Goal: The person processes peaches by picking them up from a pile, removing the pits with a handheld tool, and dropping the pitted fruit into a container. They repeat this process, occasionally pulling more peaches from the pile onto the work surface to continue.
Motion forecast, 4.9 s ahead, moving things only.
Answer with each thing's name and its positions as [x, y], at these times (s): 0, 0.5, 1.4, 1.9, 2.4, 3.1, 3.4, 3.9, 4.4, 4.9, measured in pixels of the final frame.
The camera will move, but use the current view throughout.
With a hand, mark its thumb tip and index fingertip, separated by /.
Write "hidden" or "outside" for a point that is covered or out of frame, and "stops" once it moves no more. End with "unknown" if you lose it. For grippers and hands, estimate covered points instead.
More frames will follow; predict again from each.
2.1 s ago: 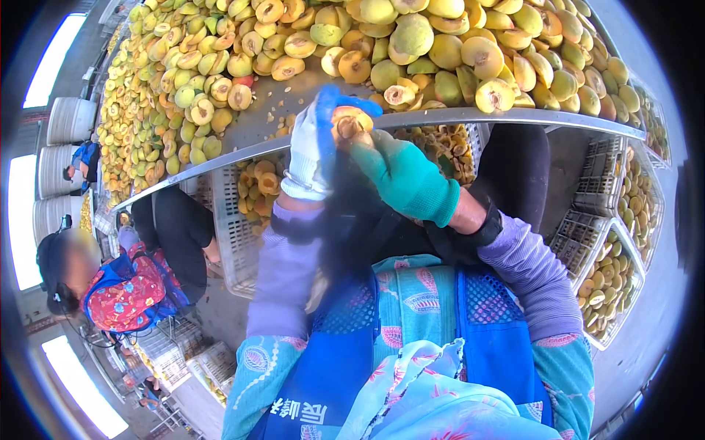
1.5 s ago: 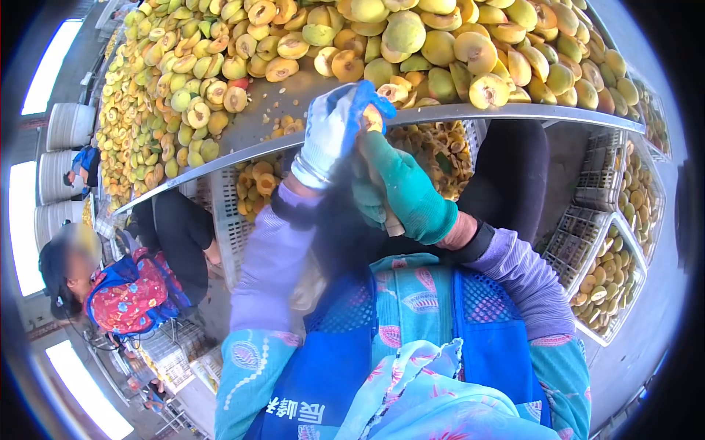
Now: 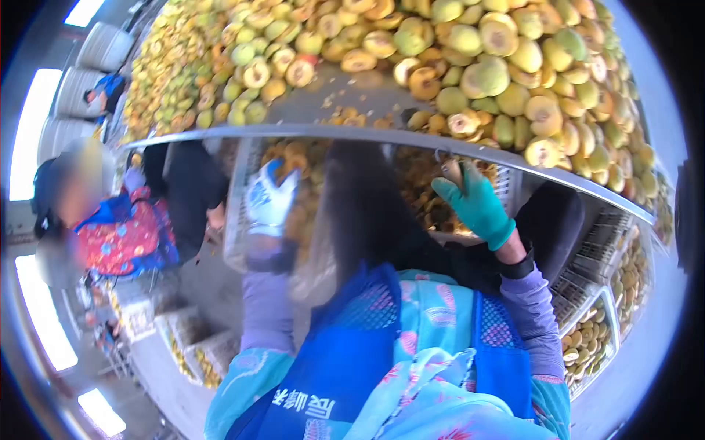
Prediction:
wooden-handled pitting tool: [453, 173] [486, 142] [408, 135] [395, 174] [462, 166] [430, 129] [431, 139] [438, 152] [452, 186] [451, 192]
yellow peach half: [424, 82] [420, 91] [408, 115] [366, 131] hidden hidden hidden hidden hidden hidden
yellow peach half: [405, 71] [405, 71] [405, 71] [405, 71] [418, 74] [416, 111] [431, 127] [442, 131] [451, 139] [334, 151]
left hand: [290, 169]/[281, 165] [426, 100]/[427, 80] [411, 101]/[417, 100] [341, 107]/[368, 108] [429, 77]/[404, 71] [405, 76]/[433, 88] [446, 114]/[442, 118] [468, 129]/[468, 118] [481, 136]/[488, 137] [342, 125]/[342, 128]
right hand: [439, 180]/[448, 167] [469, 166]/[471, 143] [401, 139]/[404, 148] [409, 142]/[401, 174] [455, 151]/[447, 149] [423, 138]/[435, 138] [433, 149]/[437, 150] [439, 148]/[421, 175] [463, 147]/[440, 180] [457, 164]/[447, 191]

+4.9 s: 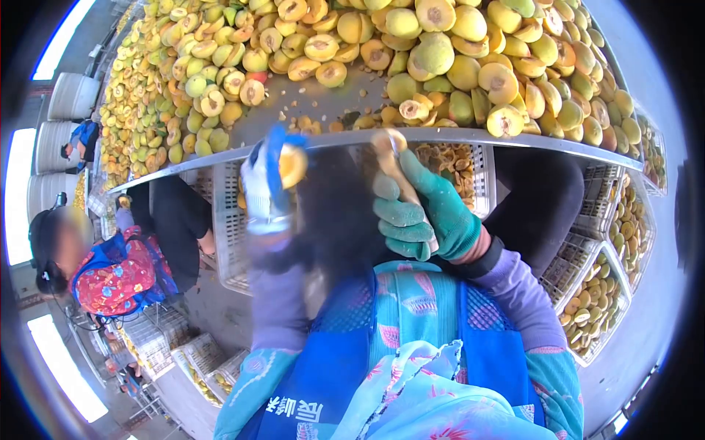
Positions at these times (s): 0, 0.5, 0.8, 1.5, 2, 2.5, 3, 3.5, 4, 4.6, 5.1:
wooden-handled pitting tool: [402, 185] [398, 121] [380, 123] [389, 143] [400, 180] [402, 177] [396, 206] [406, 169] [403, 153] [385, 135] [402, 141]
yellow peach half: [332, 74] [349, 78] [372, 108] [402, 117] [417, 118] [412, 123] hidden hidden hidden hidden hidden
yellow peach half: hidden hidden [331, 83] [331, 83] [331, 83] [331, 83] [331, 83] [341, 98] [365, 125] [372, 128] [392, 130]
left hand: [289, 139]/[292, 141] [357, 71]/[346, 75] [359, 89]/[380, 86] [408, 116]/[408, 95] [421, 100]/[420, 118] [416, 83]/[433, 118] [295, 104]/[283, 99] [341, 93]/[352, 79] [333, 92]/[377, 92] [344, 96]/[391, 103] [395, 112]/[404, 105]
right hand: [405, 154]/[396, 185] [392, 117]/[392, 141] [376, 129]/[386, 139] [384, 148]/[378, 156] [401, 132]/[381, 165] [408, 128]/[393, 165] [393, 172]/[387, 199] [396, 167]/[392, 170] [397, 163]/[402, 166] [385, 141]/[386, 160] [405, 142]/[400, 174]

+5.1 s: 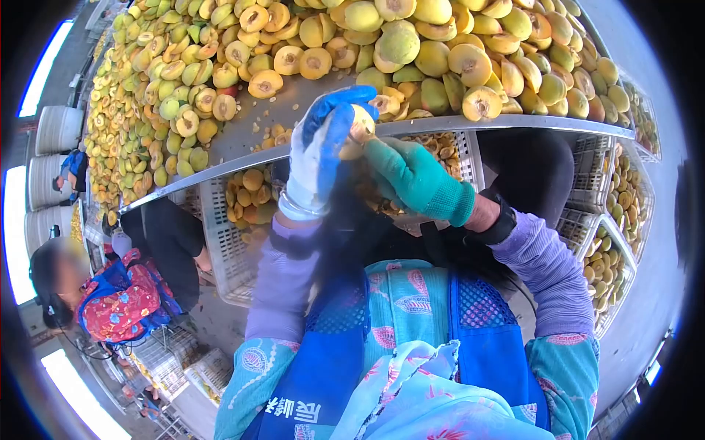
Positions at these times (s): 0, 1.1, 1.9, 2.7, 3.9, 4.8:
wooden-handled pitting tool: [367, 141] [394, 178] [398, 182] [322, 115] [333, 149] [376, 182]
yellow peach half: [355, 131] [392, 132] [321, 141] hidden hidden hidden
yellow peach half: [266, 84] [266, 84] [266, 84] [295, 101] [332, 132] [372, 123]
left hand: [355, 112]/[366, 103] [401, 96]/[418, 128] [312, 127]/[331, 108] [285, 90]/[300, 74] [339, 133]/[319, 101] [375, 102]/[376, 98]
right hand: [368, 142]/[370, 176] [393, 137]/[388, 169] [398, 154]/[393, 187] [318, 125]/[333, 129] [333, 153]/[343, 184] [368, 131]/[359, 172]

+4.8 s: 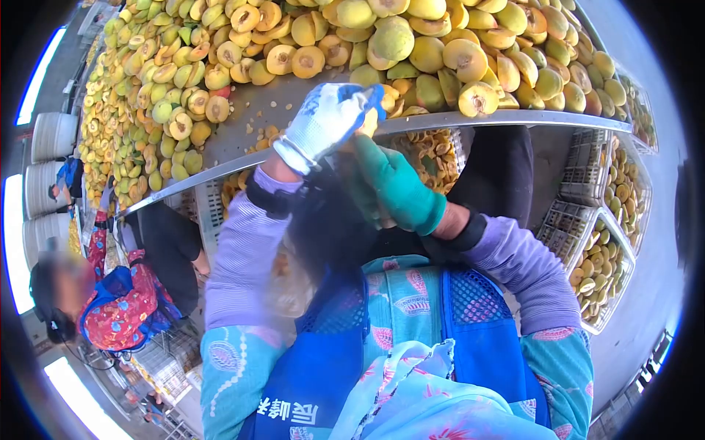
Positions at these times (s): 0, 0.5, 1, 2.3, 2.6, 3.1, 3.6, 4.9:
wooden-handled pitting tool: [372, 181] [377, 179] [377, 191] [397, 181] [357, 151] [348, 140] [349, 155] [382, 186]
yellow peach half: [307, 62] [307, 62] [307, 62] [319, 70] [311, 107] [335, 122] [350, 133] [265, 179]
left hand: [369, 100]/[370, 95] [379, 111]/[392, 108] [340, 83]/[388, 103] [327, 68]/[304, 51] [304, 95]/[316, 87] [337, 111]/[339, 98] [347, 123]/[351, 103] [252, 153]/[258, 149]
right hand: [363, 130]/[355, 172] [370, 139]/[364, 172] [373, 146]/[366, 184] [389, 148]/[379, 175] [353, 161]/[356, 161] [342, 149]/[349, 153] [343, 156]/[341, 170] [373, 161]/[370, 197]

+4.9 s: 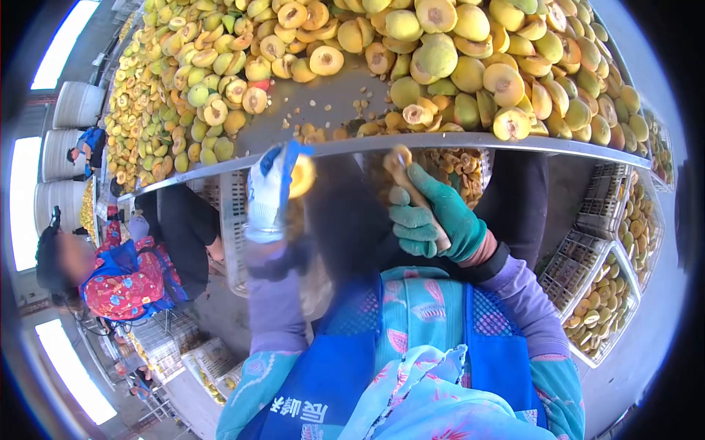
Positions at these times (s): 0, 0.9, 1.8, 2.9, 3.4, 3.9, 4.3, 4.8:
wooden-handled pitting tool: [416, 196] [391, 130] [408, 174] [424, 190] [419, 207] [412, 216] [426, 199] [404, 213]
yellow peach half: [326, 60] [384, 112] [412, 122] [425, 126] [422, 161] [418, 169] [433, 141] [404, 152]
left hand: [290, 148]/[296, 145] [376, 88]/[394, 83] [413, 92]/[425, 102] [426, 93]/[439, 109] [431, 159]/[442, 148] [415, 132]/[439, 143] [423, 100]/[455, 128] [380, 113]/[424, 132]
right hand: [410, 171]/[405, 205] [389, 135]/[392, 145] [406, 138]/[392, 175] [416, 142]/[403, 177] [415, 166]/[402, 199] [408, 179]/[392, 217] [434, 155]/[415, 191] [405, 168]/[403, 209]

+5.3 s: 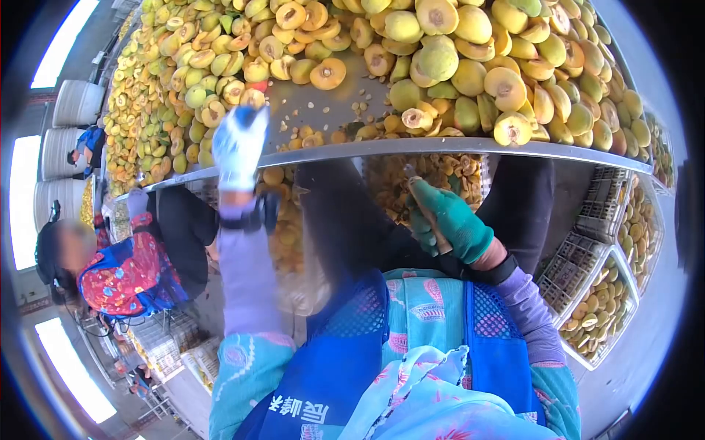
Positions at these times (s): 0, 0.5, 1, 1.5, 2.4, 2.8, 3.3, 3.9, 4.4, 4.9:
wooden-handled pitting tool: [427, 212] [381, 127] [395, 150] [403, 197] [417, 198] [377, 128] [384, 144] [390, 192] [394, 199] [372, 219]
yellow peach half: [327, 74] [371, 109] [394, 133] [415, 134] hidden hidden hidden hidden hidden hidden
yellow peach half: [303, 70] [303, 70] [303, 70] [303, 70] [335, 94] [360, 114] [382, 124] [387, 125] [401, 141] [352, 164]
left hand: [271, 115]/[255, 112] [369, 97]/[366, 77] [393, 102]/[400, 108] [412, 97]/[425, 116] [327, 75]/[314, 61] [338, 87]/[363, 91] [387, 127]/[385, 111] [377, 90]/[399, 112] [400, 97]/[417, 129] [336, 126]/[370, 144]
right hand: [421, 179]/[412, 208] [380, 136]/[389, 145] [394, 157]/[393, 165] [404, 146]/[382, 181] [405, 164]/[406, 195] [375, 136]/[384, 139] [382, 153]/[381, 154] [390, 141]/[372, 182] [396, 153]/[376, 191] [367, 181]/[363, 227]

